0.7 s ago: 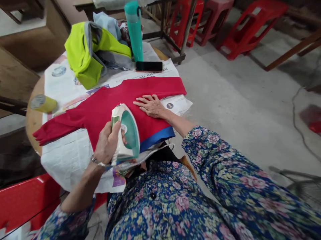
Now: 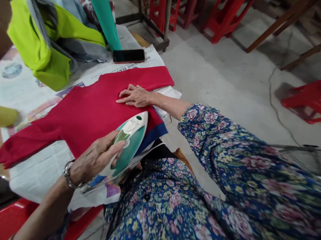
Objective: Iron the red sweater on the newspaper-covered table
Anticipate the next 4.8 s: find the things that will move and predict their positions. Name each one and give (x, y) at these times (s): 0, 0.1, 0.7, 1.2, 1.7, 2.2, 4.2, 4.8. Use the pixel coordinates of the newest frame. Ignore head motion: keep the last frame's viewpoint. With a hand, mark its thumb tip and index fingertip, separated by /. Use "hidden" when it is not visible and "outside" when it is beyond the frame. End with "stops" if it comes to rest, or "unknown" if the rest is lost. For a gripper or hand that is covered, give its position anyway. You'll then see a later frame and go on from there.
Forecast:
white and teal iron: (125, 147) (135, 144) (123, 156) (131, 137) (93, 173) (116, 126) (70, 126) (105, 137)
left hand: (127, 141)/(119, 153) (140, 142)/(134, 149) (116, 153)/(115, 166) (120, 127)/(117, 137) (70, 166)/(71, 177) (105, 107)/(101, 120) (33, 102)/(30, 110) (78, 121)/(79, 135)
right hand: (125, 105)/(115, 102) (124, 105)/(116, 102) (123, 106)/(116, 102) (126, 107)/(118, 103) (124, 111)/(117, 103) (126, 108)/(117, 104) (126, 109)/(119, 107) (128, 110)/(120, 107)

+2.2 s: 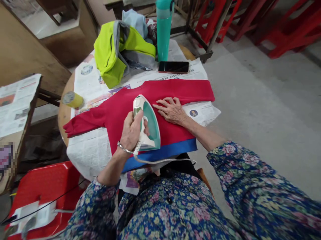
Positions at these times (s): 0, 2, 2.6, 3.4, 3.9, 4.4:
white and teal iron: (145, 125) (109, 114) (129, 130) (113, 125) (106, 115) (113, 123)
left hand: (148, 108)/(141, 118) (97, 93)/(94, 99) (125, 115)/(120, 125) (109, 104)/(103, 114) (100, 99)/(97, 104) (112, 109)/(105, 116)

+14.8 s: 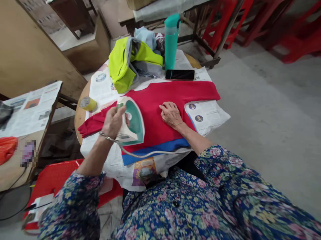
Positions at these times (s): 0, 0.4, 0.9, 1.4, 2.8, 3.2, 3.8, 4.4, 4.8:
white and teal iron: hidden (145, 122) (126, 137) (148, 128) (144, 156) (176, 150) (208, 145) (200, 144) (227, 134)
right hand: (163, 111)/(157, 107) (164, 111)/(158, 108) (162, 110)/(157, 107) (164, 110)/(159, 107) (141, 170)/(145, 162) (167, 142)/(177, 146) (205, 130)/(207, 133) (197, 135)/(192, 129) (226, 121)/(221, 120)

